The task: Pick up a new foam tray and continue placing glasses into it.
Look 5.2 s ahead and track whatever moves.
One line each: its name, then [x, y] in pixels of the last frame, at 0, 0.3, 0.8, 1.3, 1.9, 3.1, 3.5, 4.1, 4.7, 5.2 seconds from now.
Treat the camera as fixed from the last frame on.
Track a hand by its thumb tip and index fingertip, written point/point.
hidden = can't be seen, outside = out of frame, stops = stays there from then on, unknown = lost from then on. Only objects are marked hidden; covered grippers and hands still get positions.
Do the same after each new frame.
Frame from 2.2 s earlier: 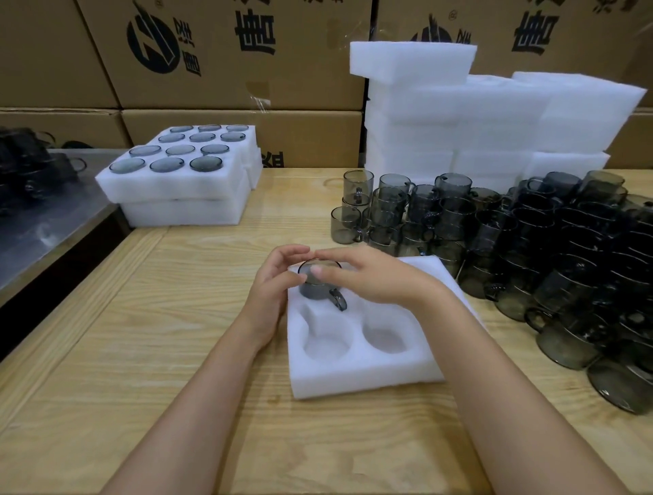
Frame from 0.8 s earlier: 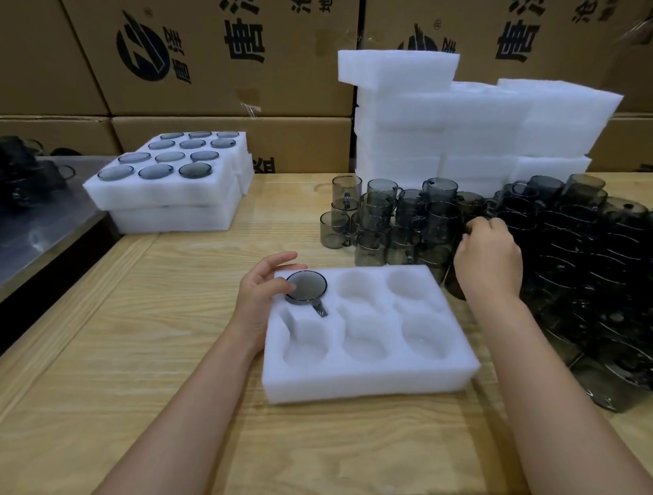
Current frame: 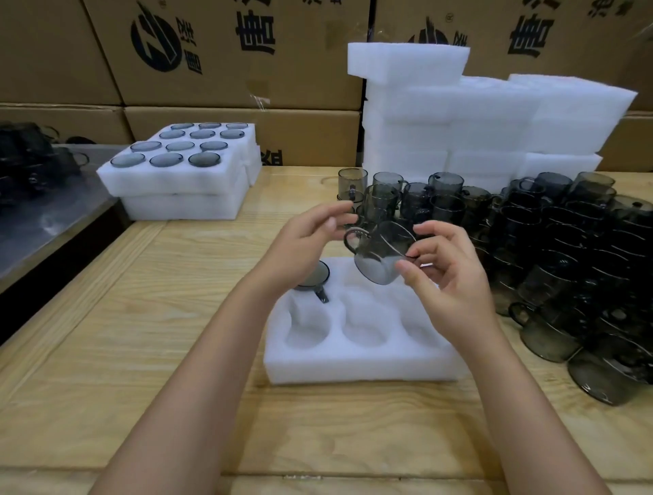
white foam tray: [362, 327] [362, 327] [362, 327] [362, 327] [362, 327] [353, 322] [353, 322] [352, 323] stops
smoked glass mug: [384, 252] [389, 253] [366, 260] [363, 274] [358, 283] [361, 278] stops
smoked glass mug: [447, 211] [447, 211] [447, 211] [447, 211] [447, 211] [437, 216] [420, 248] [410, 273] [406, 277] [403, 280]
left hand: [331, 222]/[352, 204] [381, 250]/[389, 214] [383, 288]/[349, 258] [368, 275]/[357, 262] [339, 265]/[338, 249] [287, 279]/[299, 255] [288, 277]/[300, 250] [288, 279]/[299, 248] [425, 270]/[422, 249] [265, 243]/[269, 232]
right hand: [395, 261]/[404, 260] [411, 253]/[404, 232] [396, 252]/[377, 229] [381, 255]/[361, 248] [342, 256]/[344, 237] [444, 211]/[440, 202] [413, 235]/[440, 255] [392, 284]/[421, 277] [375, 291]/[370, 245] [398, 246]/[406, 232]

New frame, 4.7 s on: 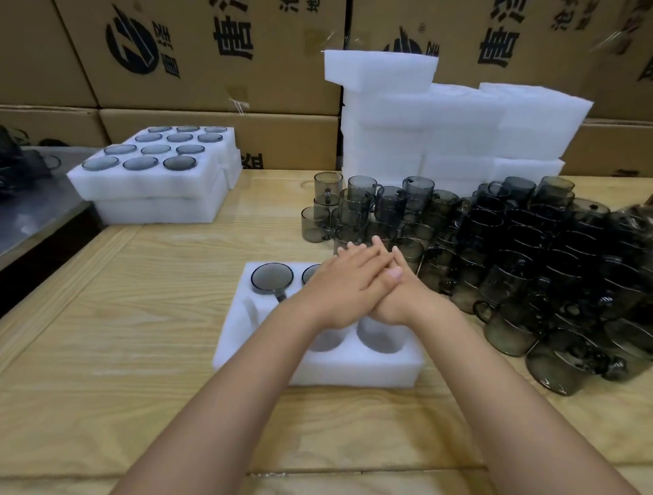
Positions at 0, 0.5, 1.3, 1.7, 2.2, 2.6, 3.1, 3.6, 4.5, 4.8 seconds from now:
white foam tray: [318, 329] [318, 329] [320, 323] [318, 323] [309, 312] [300, 314] [300, 314] [300, 314] [307, 310] [307, 310]
smoked glass mug: [506, 276] [506, 276] [494, 265] [415, 262] [376, 292] [365, 302] [373, 319] [368, 314] [359, 304] [359, 304]
left hand: [391, 270]/[391, 250] [237, 246]/[242, 235] [258, 267]/[265, 252] [253, 280]/[259, 248] [244, 272]/[249, 240] [228, 261]/[231, 239] [392, 248]/[391, 225] [397, 287]/[376, 248] [241, 277]/[247, 243] [239, 270]/[246, 242]
right hand: [347, 292]/[343, 247] [367, 247]/[375, 234] [489, 264]/[501, 246] [412, 251]/[427, 265] [392, 299]/[400, 295] [371, 310]/[375, 312] [361, 268]/[359, 231] [346, 294]/[351, 249] [532, 281]/[550, 267] [546, 276]/[586, 256]

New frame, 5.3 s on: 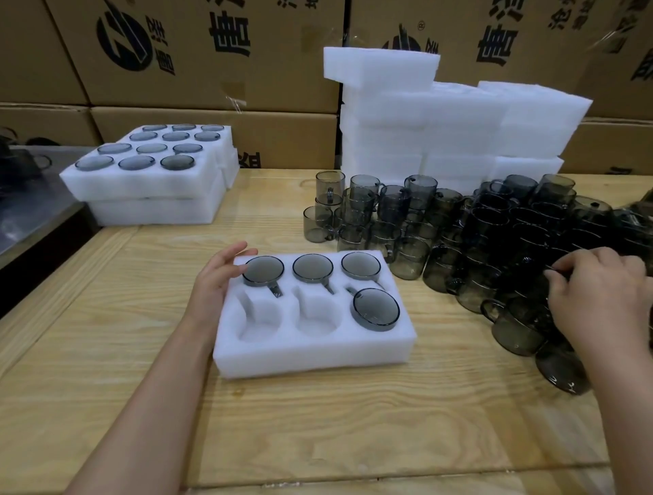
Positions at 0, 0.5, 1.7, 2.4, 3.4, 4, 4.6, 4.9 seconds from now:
white foam tray: [314, 311] [315, 311] [311, 335] [311, 335] [304, 318] [327, 309] [334, 316] [325, 326]
smoked glass mug: [566, 278] [513, 278] [327, 300] [318, 310] [312, 313] [328, 319] stops
smoked glass mug: [357, 206] [357, 206] [357, 206] [357, 206] [357, 206] [352, 205] [306, 219] [278, 264]
left hand: [244, 270]/[248, 244] [245, 270]/[249, 245] [316, 299]/[318, 266] [304, 295]/[305, 274] [255, 256]/[244, 243] [265, 282]/[261, 248] [261, 253]/[272, 241] [260, 261]/[288, 255]
right hand: [555, 273]/[566, 270] [520, 266]/[527, 265] [336, 299]/[337, 286] [314, 323]/[325, 308] [308, 274]/[312, 256] [357, 204]/[363, 188] [325, 230]/[316, 230] [299, 279]/[290, 278]

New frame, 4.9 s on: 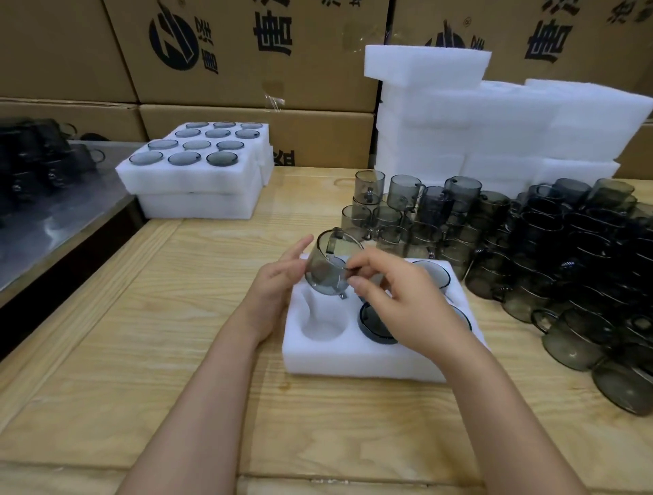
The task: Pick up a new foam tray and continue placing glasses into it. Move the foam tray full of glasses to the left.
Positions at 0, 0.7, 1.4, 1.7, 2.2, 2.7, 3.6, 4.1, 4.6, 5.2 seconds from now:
white foam tray: [372, 327] [383, 320] [382, 321] [382, 321] [380, 318] [322, 305] [172, 235] [168, 232] stops
smoked glass mug: [333, 262] [322, 307] [319, 320] [322, 322] [329, 323] [121, 225] stops
left hand: [314, 258]/[334, 254] [321, 276]/[326, 248] [311, 262]/[302, 235] [311, 267]/[301, 239] [358, 281]/[349, 248] [427, 365]/[410, 294] [241, 252]/[240, 241] [234, 239]/[231, 226] [302, 261]/[302, 248] [305, 259]/[306, 248]
right hand: [348, 277]/[342, 277] [306, 324]/[339, 308] [324, 259]/[335, 230] [327, 267]/[336, 245] [367, 243]/[364, 229] [434, 275]/[390, 286] [392, 292]/[360, 293] [379, 299]/[357, 301] [362, 300]/[346, 301] [409, 74]/[425, 43]

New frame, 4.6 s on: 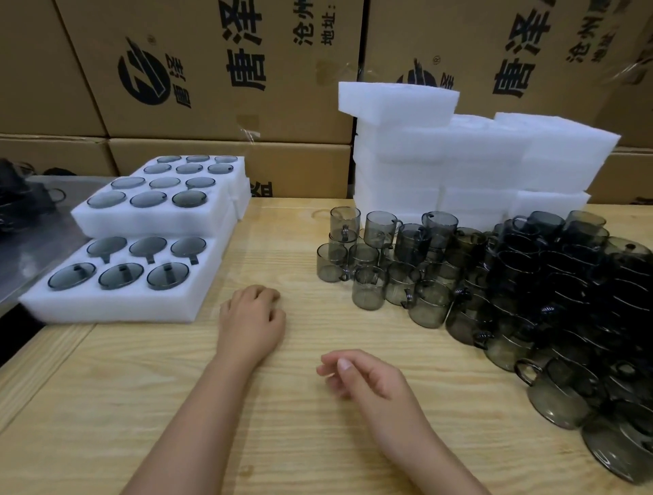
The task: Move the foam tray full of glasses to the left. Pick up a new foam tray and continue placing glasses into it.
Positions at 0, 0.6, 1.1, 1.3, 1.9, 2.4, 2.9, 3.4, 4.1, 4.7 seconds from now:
white foam tray: [398, 103] [390, 100] [371, 53] [358, 152] [351, 412] [353, 396] [348, 410] [348, 410] [360, 407] [363, 398]
smoked glass mug: [369, 288] [369, 288] [369, 288] [369, 288] [369, 288] [366, 289] [338, 283] [288, 313] [293, 338] [292, 342]
left hand: [275, 307]/[276, 291] [278, 306]/[279, 291] [277, 301]/[277, 287] [253, 291]/[261, 283] [283, 347]/[281, 305] [277, 326]/[286, 313] [270, 321]/[281, 296] [275, 316]/[287, 303] [289, 327]/[296, 314] [282, 307]/[298, 296]
right hand: [334, 360]/[316, 363] [380, 113]/[394, 83] [394, 117]/[406, 95] [417, 257]/[424, 231] [461, 465]/[436, 440] [368, 279]/[373, 266] [337, 273]/[342, 280] [279, 302]/[297, 286] [262, 331]/[276, 309] [295, 300]/[301, 294]

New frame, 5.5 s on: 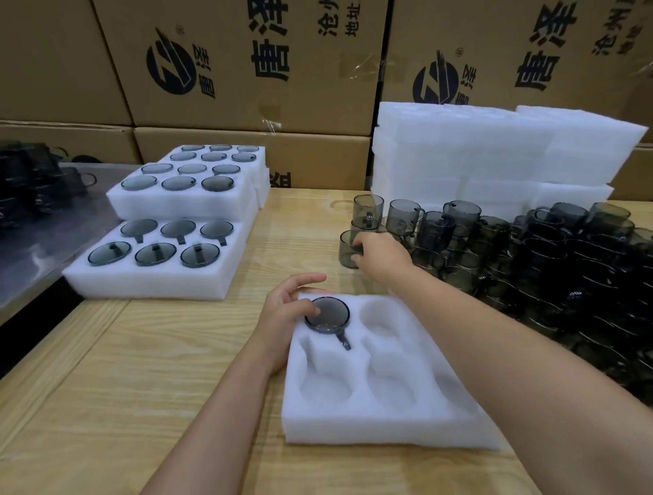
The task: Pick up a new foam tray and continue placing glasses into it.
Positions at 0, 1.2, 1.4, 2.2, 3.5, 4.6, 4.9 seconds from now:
white foam tray: [388, 369] [395, 369] [395, 369] [382, 352] [383, 360] [388, 365] [388, 365]
smoked glass mug: [353, 249] [383, 316] [378, 321] [368, 306] [368, 306] [368, 306] hidden
smoked glass mug: [368, 211] [368, 211] [368, 211] [364, 209] [432, 300] hidden hidden
left hand: [316, 315]/[329, 280] [317, 316]/[330, 282] [317, 316]/[331, 281] [300, 306]/[309, 277] [303, 312]/[318, 279] [464, 311]/[413, 263] [447, 314]/[403, 270]
right hand: [357, 254]/[352, 248] [378, 324]/[347, 298] [373, 344]/[352, 294] [368, 206]/[375, 212] [442, 307]/[434, 302] [387, 303]/[388, 261] [391, 309]/[386, 266]

